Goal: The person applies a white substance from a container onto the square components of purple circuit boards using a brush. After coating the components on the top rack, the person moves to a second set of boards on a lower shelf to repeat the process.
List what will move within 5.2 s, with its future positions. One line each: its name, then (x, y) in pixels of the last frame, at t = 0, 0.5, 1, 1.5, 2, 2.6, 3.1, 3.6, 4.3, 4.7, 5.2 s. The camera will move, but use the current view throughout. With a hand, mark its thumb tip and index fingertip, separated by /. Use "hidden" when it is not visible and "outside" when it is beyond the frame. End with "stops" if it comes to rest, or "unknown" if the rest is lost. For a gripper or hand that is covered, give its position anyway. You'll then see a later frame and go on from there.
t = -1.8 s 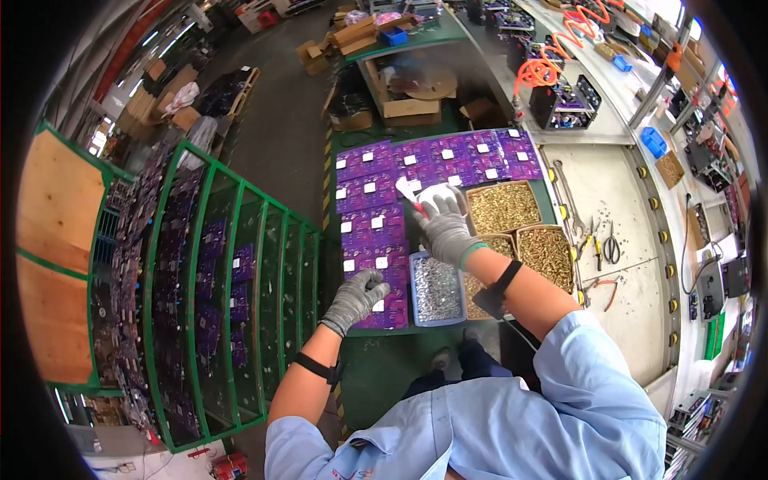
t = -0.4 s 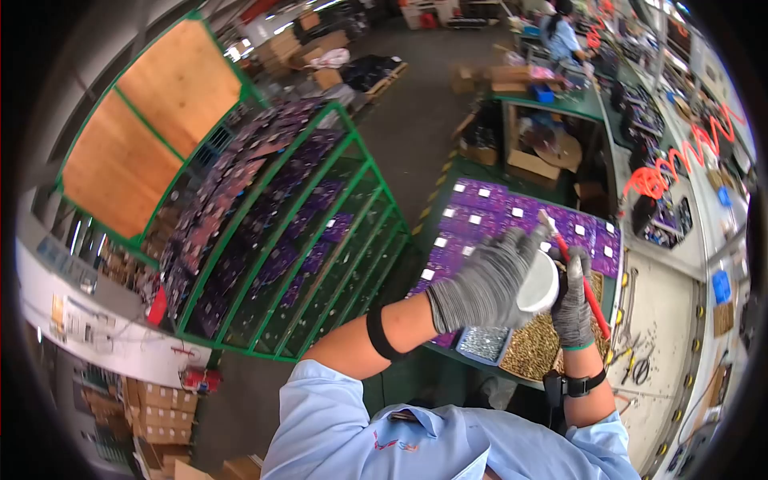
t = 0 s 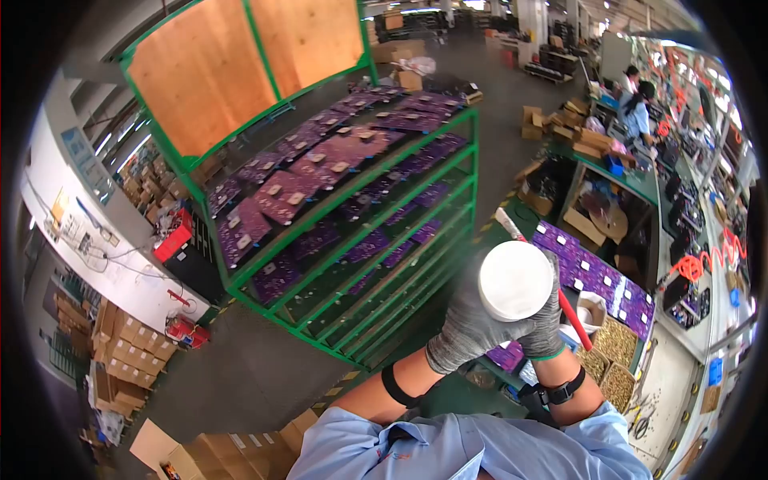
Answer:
white plastic paste container: (516, 282) (205, 211) (213, 165) (229, 136) (238, 133) (242, 145) (243, 150) (249, 142) (265, 127) (264, 133) (260, 139)
red-handled brush: (557, 292) (352, 133) (273, 129) (273, 116) (355, 55) (346, 69) (350, 70) (347, 69) (302, 93) (350, 63) (363, 66)
left hand: (537, 326)/(503, 249) (229, 243)/(205, 193) (227, 201)/(204, 150) (240, 161)/(235, 129) (246, 149)/(239, 133) (252, 152)/(237, 152) (252, 159)/(237, 155) (258, 154)/(250, 150) (272, 148)/(262, 124) (270, 152)/(263, 132) (265, 159)/(257, 137)
right hand: (548, 260)/(531, 256) (352, 126)/(345, 125) (245, 146)/(238, 134) (253, 117)/(252, 109) (344, 64)/(352, 67) (336, 77)/(349, 82) (340, 74)/(349, 78) (337, 77)/(348, 81) (282, 108)/(281, 106) (337, 75)/(344, 75) (353, 75)/(361, 78)

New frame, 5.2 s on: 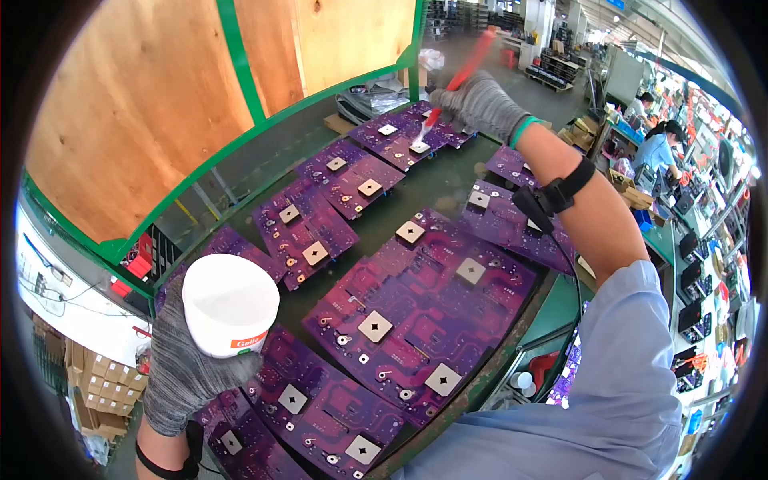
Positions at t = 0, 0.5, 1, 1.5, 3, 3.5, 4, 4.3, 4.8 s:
white plastic paste container: (230, 307) (234, 316) (241, 313) (244, 312) (272, 305) (250, 314) (242, 309) stops
red-handled brush: (454, 86) (456, 88) (480, 98) (494, 107) (450, 337) (481, 63) (462, 69) (459, 67) (467, 69)
left hand: (257, 353)/(218, 280) (262, 362)/(219, 282) (266, 358)/(226, 278) (268, 358)/(232, 278) (296, 365)/(264, 270) (280, 365)/(237, 279) (282, 354)/(235, 277) unknown
right hand: (431, 101)/(443, 108) (435, 102)/(445, 105) (458, 114)/(468, 115) (467, 116)/(478, 122) (392, 324)/(356, 316) (459, 61)/(468, 73) (447, 71)/(454, 77) (443, 74)/(456, 80) (446, 71)/(462, 79)

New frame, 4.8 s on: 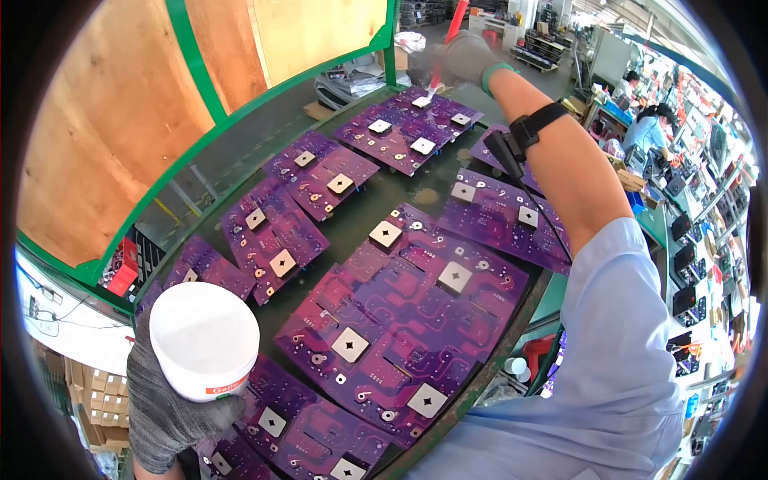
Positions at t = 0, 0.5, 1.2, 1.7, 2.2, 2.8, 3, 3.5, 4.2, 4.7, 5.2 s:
white plastic paste container: (204, 342) (204, 340) (206, 340) (180, 343) (205, 340) (206, 359) (205, 356) (211, 351) (218, 353) (223, 356) (224, 364)
red-handled brush: (446, 47) (452, 46) (452, 53) (265, 270) (207, 409) (522, 82) (525, 78) (525, 83) (543, 83) (531, 89) (549, 94)
left hand: (247, 394)/(201, 309) (247, 391)/(202, 309) (241, 390)/(185, 302) (225, 410)/(178, 300) (240, 409)/(191, 321) (242, 408)/(193, 323) (241, 403)/(190, 320) (250, 416)/(192, 309) unknown
right hand: (423, 50)/(441, 58) (427, 51)/(443, 62) (431, 57)/(444, 66) (327, 287)/(320, 204) (233, 418)/(185, 401) (501, 80)/(504, 85) (504, 77)/(508, 85) (505, 86)/(513, 93) (518, 84)/(522, 91) (510, 93)/(513, 97) (549, 94)/(522, 74)

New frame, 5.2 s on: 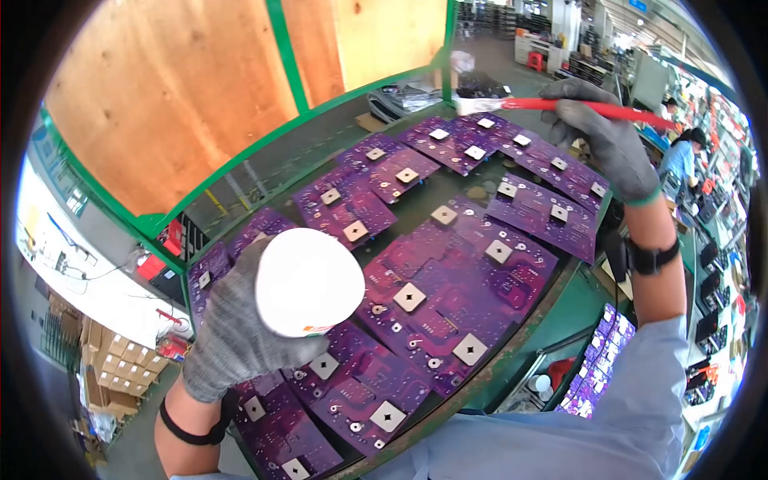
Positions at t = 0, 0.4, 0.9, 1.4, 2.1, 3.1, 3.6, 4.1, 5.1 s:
white plastic paste container: (310, 283) (325, 282) (246, 311) (243, 314) (253, 313) (258, 307) (268, 305) (238, 317) (235, 347)
red-handled brush: (566, 107) (500, 322) (398, 96) (398, 98) (444, 102) (435, 105) (364, 277) (432, 174) (485, 111)
left hand: (325, 338)/(294, 246) (337, 343)/(309, 246) (268, 358)/(243, 280) (268, 358)/(241, 286) (279, 355)/(254, 290) (276, 359)/(252, 282) (288, 361)/(262, 277) (262, 366)/(254, 308) (242, 394)/(226, 328)
right hand: (565, 106)/(549, 94) (452, 324)/(425, 303) (375, 107)/(387, 110) (380, 108)/(393, 115) (426, 102)/(434, 111) (426, 97)/(428, 104) (326, 320)/(299, 283) (389, 194)/(381, 174) (471, 107)/(476, 119)

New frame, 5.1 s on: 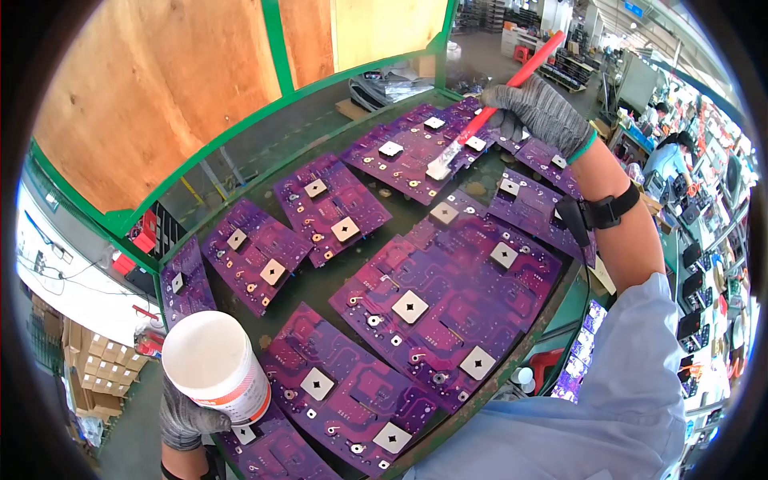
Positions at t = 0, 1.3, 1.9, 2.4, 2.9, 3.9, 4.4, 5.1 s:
white plastic paste container: (216, 366) (219, 362) (233, 377) (252, 379) (274, 367) (262, 353) (269, 359) (288, 355)
red-handled brush: (497, 102) (540, 130) (551, 174) (502, 469) (626, 220) (577, 162) (582, 170) (619, 294)
left hand: (230, 423)/(204, 342) (231, 415)/(208, 333) (266, 432)/(206, 340) (290, 437)/(234, 335) (306, 430)/(272, 314) (291, 411)/(251, 316) (302, 419)/(262, 316) (313, 421)/(263, 298)
right hand: (483, 97)/(485, 110) (512, 135)/(522, 145) (557, 183)/(530, 161) (392, 458)/(342, 478) (567, 227)/(570, 213) (537, 171)/(541, 179) (541, 182)/(549, 190) (610, 310)/(608, 280)

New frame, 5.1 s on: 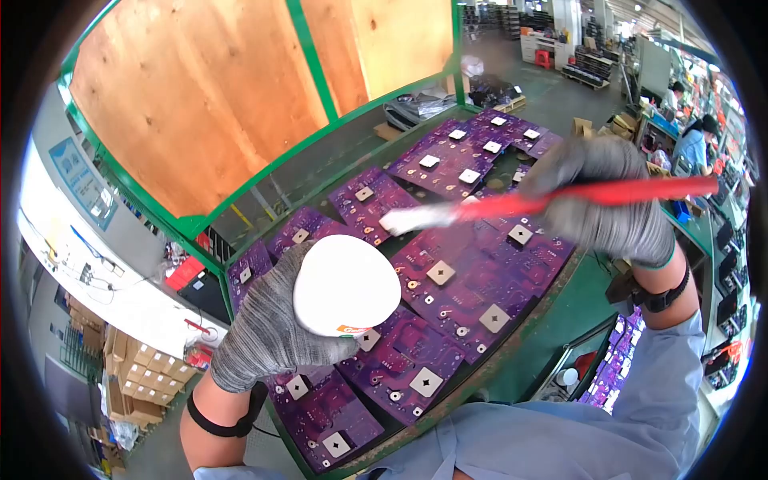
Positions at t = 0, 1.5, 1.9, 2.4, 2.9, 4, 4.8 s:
white plastic paste container: (346, 287) (377, 283) (366, 283) (350, 277) (351, 280) (355, 282) (390, 278)
red-handled brush: (552, 199) (629, 184) (630, 191) (622, 190) (619, 220) (633, 259) (609, 264)
left hand: (360, 343)/(330, 247) (390, 330)/(379, 251) (377, 331)/(366, 253) (362, 323)/(350, 253) (361, 329)/(347, 253) (377, 337)/(350, 258) (394, 337)/(378, 240)
right hand: (550, 213)/(538, 190) (604, 176)/(603, 190) (593, 197)/(602, 208) (593, 189)/(601, 202) (610, 225)/(607, 215) (622, 273)/(616, 256) (616, 273)/(620, 257)

